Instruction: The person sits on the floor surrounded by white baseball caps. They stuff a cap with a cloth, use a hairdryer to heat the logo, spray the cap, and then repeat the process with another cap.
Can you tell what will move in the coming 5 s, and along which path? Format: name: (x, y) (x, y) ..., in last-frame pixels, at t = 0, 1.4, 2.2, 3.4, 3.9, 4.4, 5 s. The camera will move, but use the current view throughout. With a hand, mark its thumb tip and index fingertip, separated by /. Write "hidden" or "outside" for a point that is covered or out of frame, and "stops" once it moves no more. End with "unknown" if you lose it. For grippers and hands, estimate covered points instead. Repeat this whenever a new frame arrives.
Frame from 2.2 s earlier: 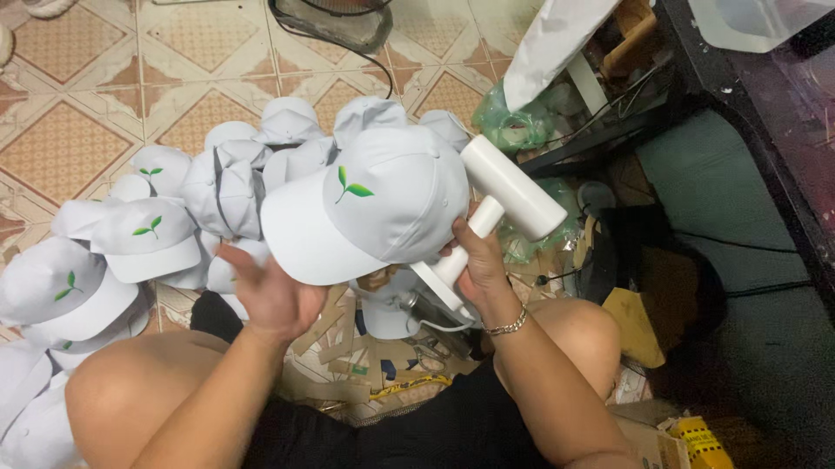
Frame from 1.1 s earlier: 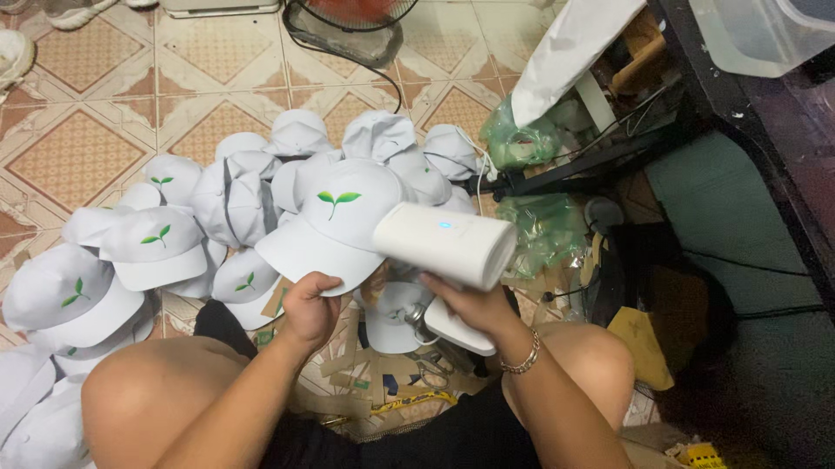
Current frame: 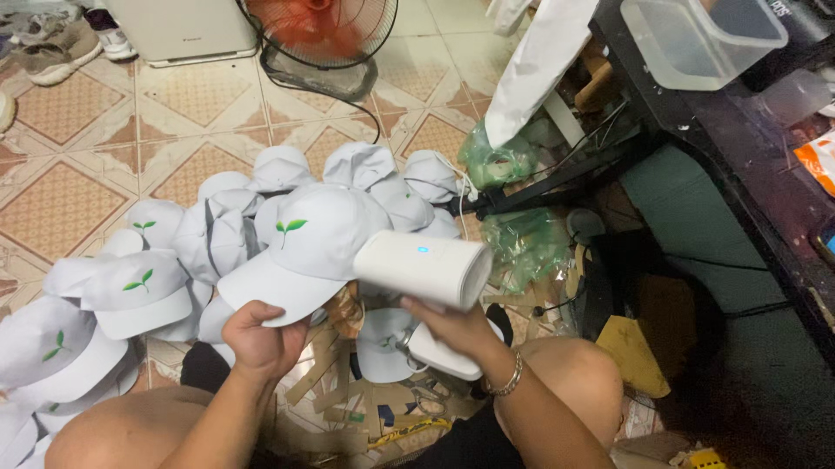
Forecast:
white baseball cap with green sprout logo: (307, 248) (299, 251) (310, 259) (291, 256) (333, 265) (427, 305) (370, 250)
white handheld hairdryer: (428, 289) (429, 289) (459, 257) (445, 270) (493, 243) (491, 238) (473, 263)
watermelon-patterned cloth bundle: (344, 310) (332, 319) (329, 335) (318, 333) (286, 223) (379, 294) (323, 249)
left hand: (271, 306)/(289, 256) (246, 313)/(272, 258) (247, 323)/(272, 262) (231, 322)/(253, 259) (328, 351)/(337, 328) (353, 411)/(364, 324) (334, 314)/(335, 280)
right hand: (410, 299)/(417, 290) (412, 296)/(419, 292) (434, 278)/(442, 283) (424, 292)/(429, 292) (470, 244)/(457, 249) (472, 252)/(465, 236) (453, 274)/(450, 284)

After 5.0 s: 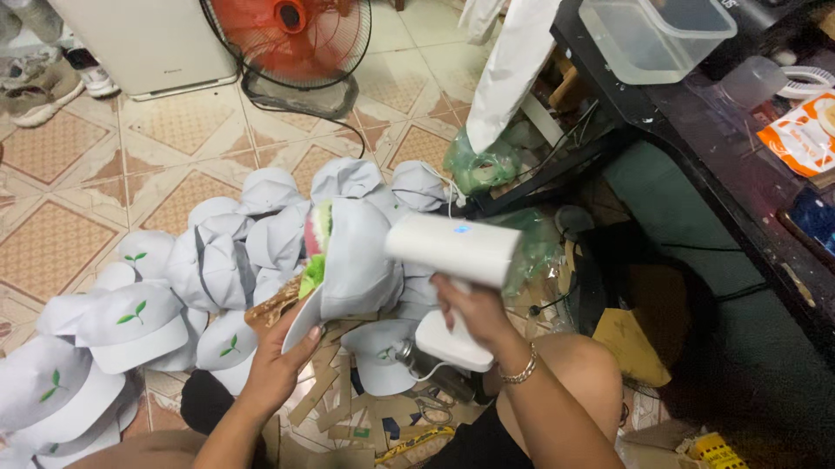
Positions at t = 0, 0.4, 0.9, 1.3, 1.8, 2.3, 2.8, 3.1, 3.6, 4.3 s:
white baseball cap with green sprout logo: (352, 264) (349, 266) (353, 268) (347, 280) (316, 284) (309, 279) (308, 271) (307, 272) (304, 275) (303, 280)
white handheld hairdryer: (454, 271) (421, 296) (401, 300) (427, 277) (389, 280) (380, 291) (391, 277) (392, 273) (376, 293) (346, 315)
watermelon-patterned cloth bundle: (305, 267) (310, 273) (315, 277) (309, 277) (279, 264) (274, 259) (272, 255) (271, 257) (267, 259) (246, 279)
left hand: (319, 331)/(320, 297) (323, 334)/(325, 299) (325, 338)/(330, 301) (308, 343)/(316, 306) (295, 320)/(297, 297) (293, 314)/(293, 289) (287, 313)/(291, 290) (287, 314)/(288, 292) (283, 313)/(284, 289) (271, 311)/(293, 293)
right hand: (435, 282)/(434, 293) (411, 299)/(415, 286) (404, 309)/(409, 284) (419, 296)/(425, 292) (381, 295)/(389, 269) (384, 296)/(392, 281) (389, 294)/(397, 286) (387, 290)/(395, 279) (382, 293)/(390, 269) (366, 317)/(372, 293)

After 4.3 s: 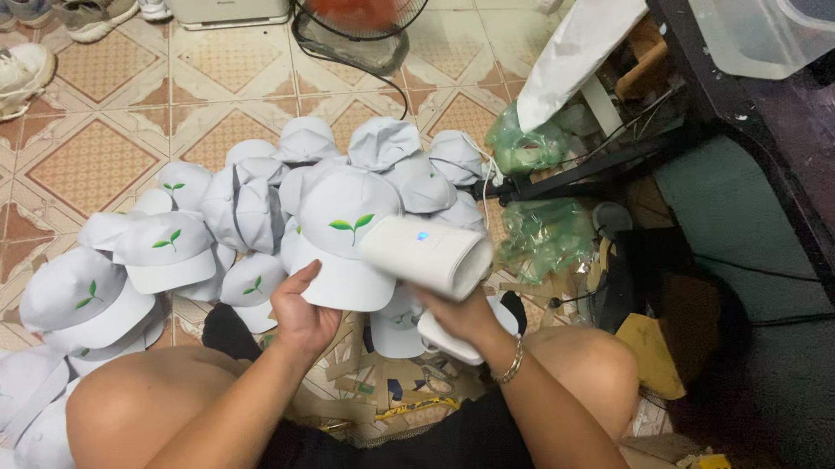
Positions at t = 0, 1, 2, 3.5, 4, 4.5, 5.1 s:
white baseball cap with green sprout logo: (346, 234) (342, 228) (210, 223) (315, 191) (334, 200) (336, 219) (345, 222)
white handheld hairdryer: (431, 274) (429, 274) (374, 313) (342, 372) stops
silver spray can: hidden hidden hidden (438, 313) outside (452, 444) (458, 416)
watermelon-patterned cloth bundle: (291, 224) hidden hidden (251, 188) (267, 193) (276, 208) (284, 208)
left hand: (312, 260)/(334, 246) (315, 269)/(334, 248) (182, 268)/(190, 236) (295, 245)/(299, 209) (308, 270)/(318, 214) (313, 281)/(337, 231) (316, 308)/(316, 214)
right hand: (413, 281)/(420, 258) (414, 277)/(418, 275) (389, 335)/(392, 308) (471, 301)/(518, 248) (505, 404)/(492, 303) (462, 380)/(483, 301) (461, 348)/(511, 280)

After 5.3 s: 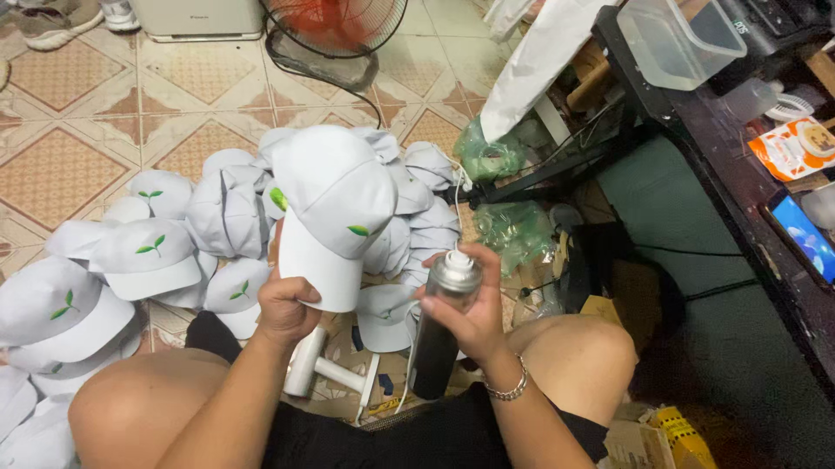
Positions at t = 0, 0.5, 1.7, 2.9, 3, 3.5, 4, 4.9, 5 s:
white baseball cap with green sprout logo: (331, 212) (337, 216) (345, 222) (342, 227) (343, 227) (313, 213) (323, 222) outside outside
silver spray can: (442, 326) (440, 327) (429, 310) (427, 296) (436, 281) (415, 324) (386, 350) hidden hidden
watermelon-patterned cloth bundle: (278, 199) (284, 201) (297, 207) hidden hidden (253, 207) (266, 212) outside outside
left hand: (306, 294)/(303, 210) (308, 298)/(306, 210) (312, 305)/(316, 214) (276, 271)/(314, 229) (277, 271)/(315, 229) (269, 267)/(294, 218) (284, 270)/(307, 229) outside outside
right hand: (426, 303)/(462, 249) (450, 304)/(479, 238) (393, 262)/(422, 216) (394, 281)/(418, 236) (401, 259)/(431, 214) (384, 316)/(408, 272) (378, 366)/(382, 326) (386, 458)/(383, 432) (365, 446)/(360, 433)

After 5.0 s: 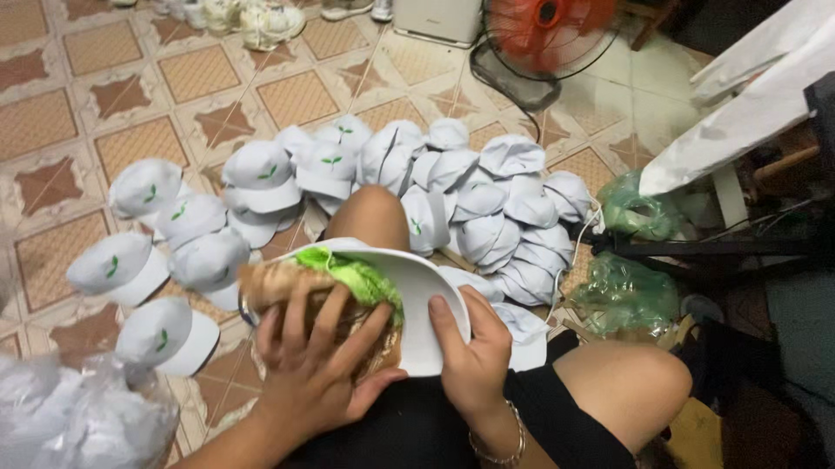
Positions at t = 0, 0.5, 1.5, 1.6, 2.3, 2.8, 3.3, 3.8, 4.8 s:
white baseball cap with green sprout logo: (385, 297) (391, 302) (352, 272) (348, 274) (361, 290) (362, 289) (362, 289) (359, 284) (363, 292)
watermelon-patterned cloth bundle: (320, 297) (359, 322) (332, 390) stops
left hand: (401, 370)/(385, 309) (370, 325)/(362, 320) (293, 266)/(338, 248) (291, 253)/(338, 245) (293, 248)/(346, 241) (292, 247)/(349, 242) (293, 250)/(348, 244) (284, 251)/(336, 242) (293, 251)/(351, 246)
right hand: (435, 300)/(433, 297) (450, 295)/(449, 297) (385, 340)/(370, 321) (385, 339)/(370, 322) (451, 249)/(412, 237) (436, 256)/(405, 245) (439, 258)/(413, 243) (449, 250)/(411, 236) (429, 267)/(414, 239)

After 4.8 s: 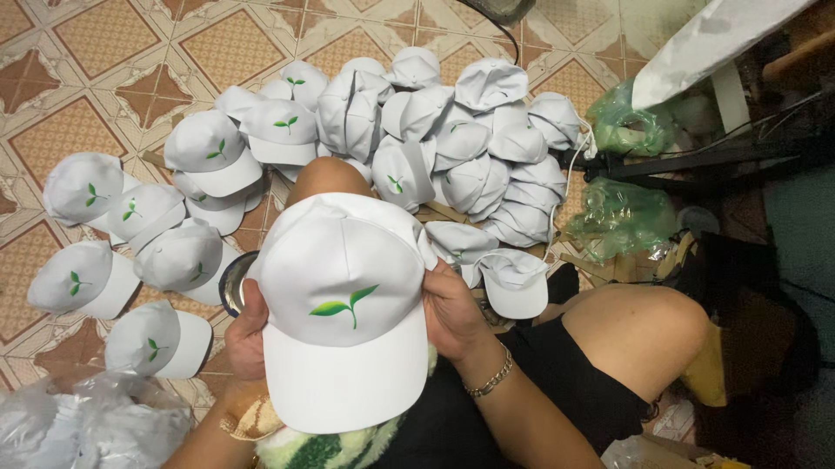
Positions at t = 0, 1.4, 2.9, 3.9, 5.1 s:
white baseball cap with green sprout logo: (343, 309) (343, 308) (238, 201) (92, 259) (190, 73)
watermelon-patterned cloth bundle: (324, 446) (324, 446) (321, 414) (336, 326) (275, 315)
left hand: (251, 282)/(320, 259) (248, 279)/(318, 255) (239, 249)/(230, 221) (95, 294)/(95, 290) (200, 215)/(194, 205)
right hand: (413, 265)/(392, 234) (424, 255)/(393, 236) (379, 430)/(339, 322) (374, 282)/(362, 264) (342, 223)/(340, 177)

